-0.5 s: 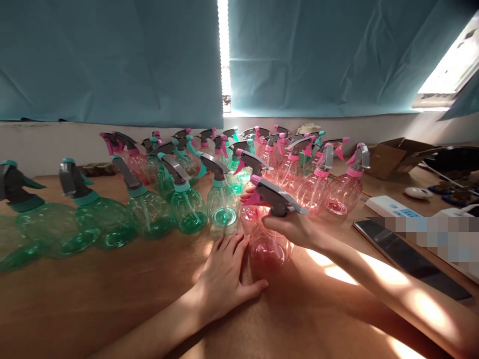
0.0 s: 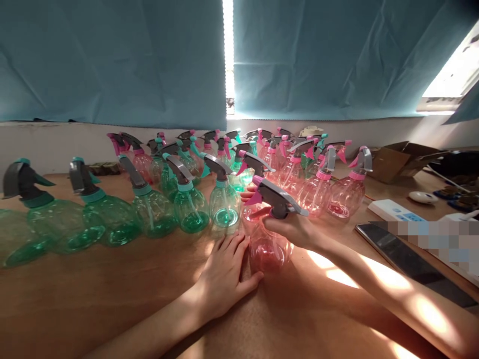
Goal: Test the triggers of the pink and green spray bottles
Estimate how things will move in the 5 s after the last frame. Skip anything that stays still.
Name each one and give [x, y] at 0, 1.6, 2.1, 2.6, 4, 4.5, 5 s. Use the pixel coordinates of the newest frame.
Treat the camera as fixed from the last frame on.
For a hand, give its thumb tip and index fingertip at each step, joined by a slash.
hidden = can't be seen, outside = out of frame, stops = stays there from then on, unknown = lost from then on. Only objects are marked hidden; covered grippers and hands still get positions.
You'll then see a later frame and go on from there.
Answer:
pink spray bottle with grey trigger head: [273, 233] [286, 226] [287, 225] [290, 235] hidden [285, 231] [285, 232]
right hand: [260, 221]/[241, 193] [275, 214]/[263, 207] [278, 213]/[264, 180] [283, 223]/[275, 218] unknown

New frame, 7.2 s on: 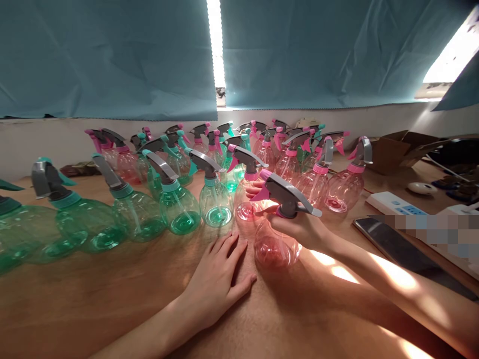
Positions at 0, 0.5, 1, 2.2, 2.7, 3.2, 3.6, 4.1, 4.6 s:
right hand: [271, 218]/[262, 213] [270, 218]/[253, 190] [270, 216]/[259, 205] [272, 218]/[252, 187] [269, 216]/[250, 183] [269, 216]/[250, 183] [269, 219]/[259, 205] [270, 220]/[279, 224] [269, 217]/[260, 209]

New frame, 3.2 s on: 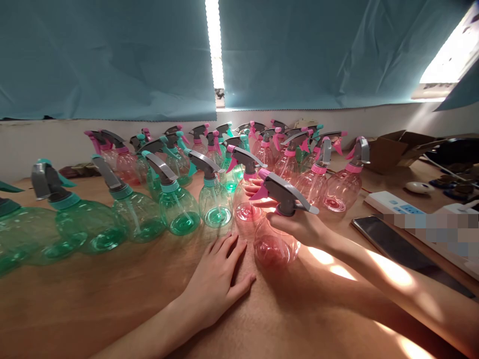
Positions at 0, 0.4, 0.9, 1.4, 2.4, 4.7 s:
pink spray bottle with grey trigger head: [278, 231] [278, 232] [281, 232] [280, 232] [283, 234] [283, 185]
left hand: [253, 276]/[250, 242] [253, 276]/[249, 242] [253, 276]/[249, 243] [252, 275]/[248, 242] [252, 273]/[247, 242] [247, 267]/[247, 240]
right hand: [268, 216]/[249, 183] [268, 219]/[258, 205] [269, 220]/[278, 224] [268, 217]/[259, 209] [264, 222]/[264, 215] [292, 181]/[294, 171]

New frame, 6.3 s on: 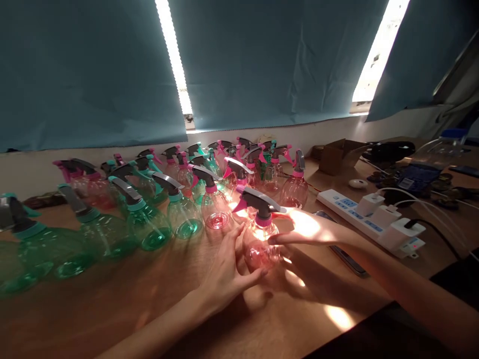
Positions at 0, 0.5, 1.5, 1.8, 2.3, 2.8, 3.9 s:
pink spray bottle with grey trigger head: [261, 236] [236, 247] [203, 232] [199, 226] [188, 224] [215, 231] [210, 231]
left hand: [262, 270]/[248, 228] [250, 280]/[242, 243] [217, 277]/[222, 251] stops
right hand: [270, 243]/[252, 216] [253, 275]/[231, 235] [228, 227]/[210, 210] [218, 222]/[203, 203] [220, 235]/[209, 214] [235, 238]/[223, 228] [224, 223]/[224, 227]

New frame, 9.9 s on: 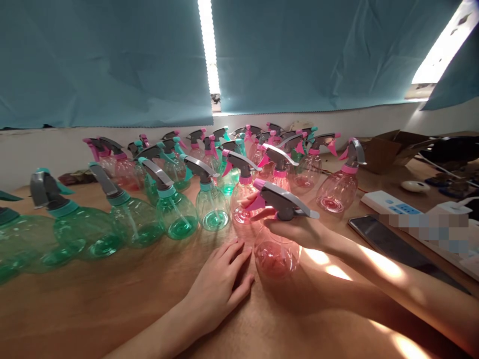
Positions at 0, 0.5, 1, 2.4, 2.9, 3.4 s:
pink spray bottle with grey trigger head: [279, 237] [277, 237] [277, 237] [283, 228] hidden hidden
right hand: [256, 220]/[245, 201] [251, 213]/[240, 197] [252, 215]/[241, 198] [261, 209]/[250, 197] unknown

